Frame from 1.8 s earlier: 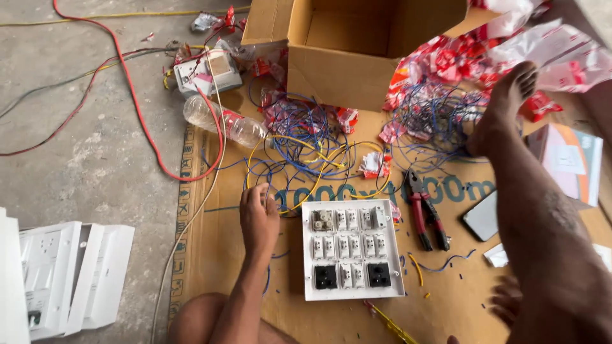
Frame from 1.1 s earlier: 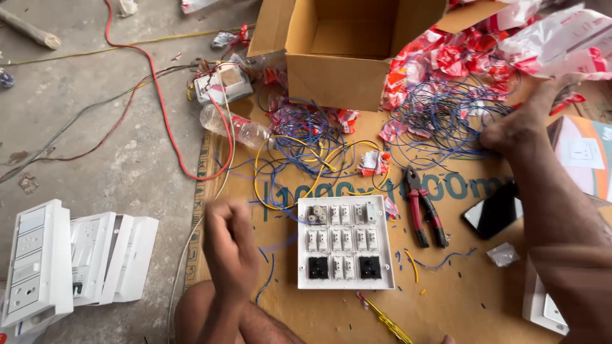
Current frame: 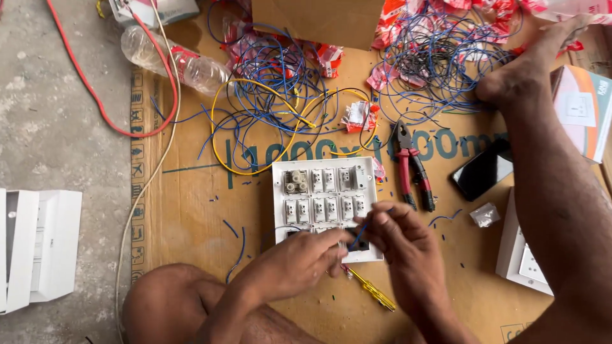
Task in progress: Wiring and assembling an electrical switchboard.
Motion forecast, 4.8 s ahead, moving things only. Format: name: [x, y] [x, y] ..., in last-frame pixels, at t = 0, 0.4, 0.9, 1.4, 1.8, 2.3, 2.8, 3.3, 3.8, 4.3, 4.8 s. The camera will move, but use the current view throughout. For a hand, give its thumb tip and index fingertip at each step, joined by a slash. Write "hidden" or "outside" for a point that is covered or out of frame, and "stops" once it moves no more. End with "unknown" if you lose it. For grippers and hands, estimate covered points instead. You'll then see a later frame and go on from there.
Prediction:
length of blue wire: [320, 234] [293, 224] [304, 234] [299, 217] [318, 231] [346, 316] [304, 307] [256, 260] [302, 262] [298, 221] [321, 206]
left hand: [341, 256]/[345, 246] [305, 221]/[307, 221] [310, 235]/[313, 228] [297, 214]/[289, 216] [315, 231]/[305, 227] [334, 333]/[330, 329] [292, 324]/[276, 322] [242, 265]/[233, 253] [304, 270]/[304, 260] [288, 236]/[293, 233] [319, 211]/[312, 212]
right hand: [384, 219]/[375, 212] [384, 219]/[381, 214] [364, 236]/[362, 231] [385, 215]/[383, 213] [414, 191]/[405, 193] [402, 222]/[393, 225] [413, 253]/[405, 264] [348, 278]/[351, 280] [359, 249]/[354, 251] [373, 216]/[371, 218] [383, 202]/[376, 201]

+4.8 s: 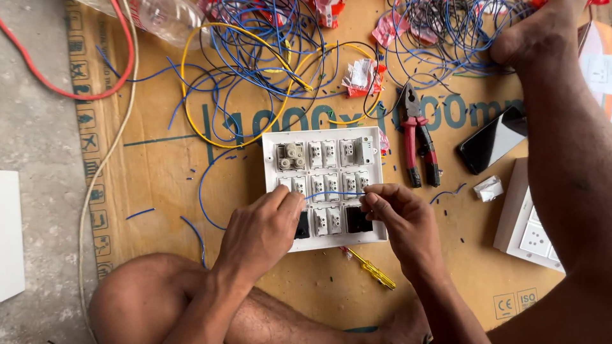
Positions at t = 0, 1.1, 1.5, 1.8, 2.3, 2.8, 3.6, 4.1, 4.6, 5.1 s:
length of blue wire: [304, 198] [283, 194] [285, 198] [285, 197] [283, 197] [283, 196] [286, 193] [283, 194] [275, 188] [275, 199]
red-handled pliers: [417, 134] [417, 134] [417, 134] [417, 134] [417, 134] [417, 134] [417, 134] [417, 134] [417, 134] [416, 167]
left hand: [302, 207]/[294, 207] [280, 198]/[275, 193] [282, 199]/[277, 195] [282, 200]/[276, 197] [280, 200]/[275, 197] [280, 198]/[275, 195] [283, 196]/[279, 193] [280, 197]/[277, 193] [273, 193]/[267, 189] [266, 214]/[260, 213]
right hand: [375, 195]/[366, 191] [372, 189]/[377, 186] [373, 190]/[382, 178] [374, 190]/[382, 181] [374, 189]/[380, 179] [372, 188]/[379, 177] [375, 188]/[382, 179] [372, 186]/[378, 178] [406, 169]/[424, 152] [433, 162]/[442, 148]

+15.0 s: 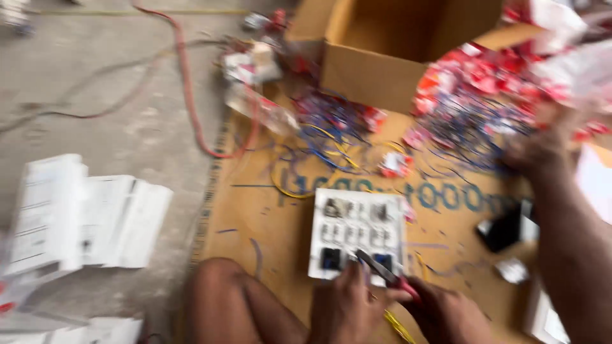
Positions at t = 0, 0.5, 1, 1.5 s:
length of blue wire: hidden [383, 242] [387, 235] [370, 270]
red-handled pliers: hidden [393, 270] [395, 257] [428, 271]
left hand: [404, 291]/[362, 265] [406, 279]/[363, 278] [396, 267]/[361, 267] [352, 267]/[348, 257]

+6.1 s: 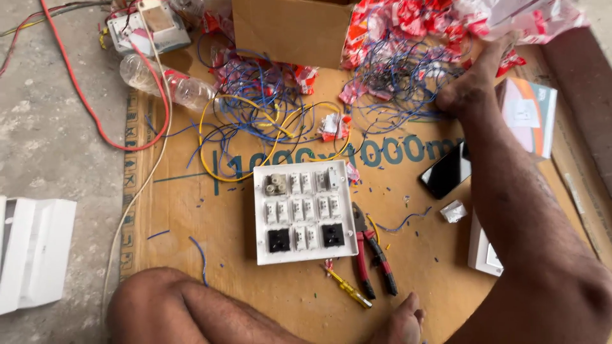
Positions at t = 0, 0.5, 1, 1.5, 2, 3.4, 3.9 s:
length of blue wire: hidden [414, 329] [356, 294] [331, 284] [346, 314] hidden outside
right hand: [500, 51]/[500, 66] [499, 43]/[495, 58] [475, 57]/[467, 63] [489, 70]/[440, 77] [478, 56]/[506, 69] [489, 53]/[506, 67] [484, 72]/[524, 77]

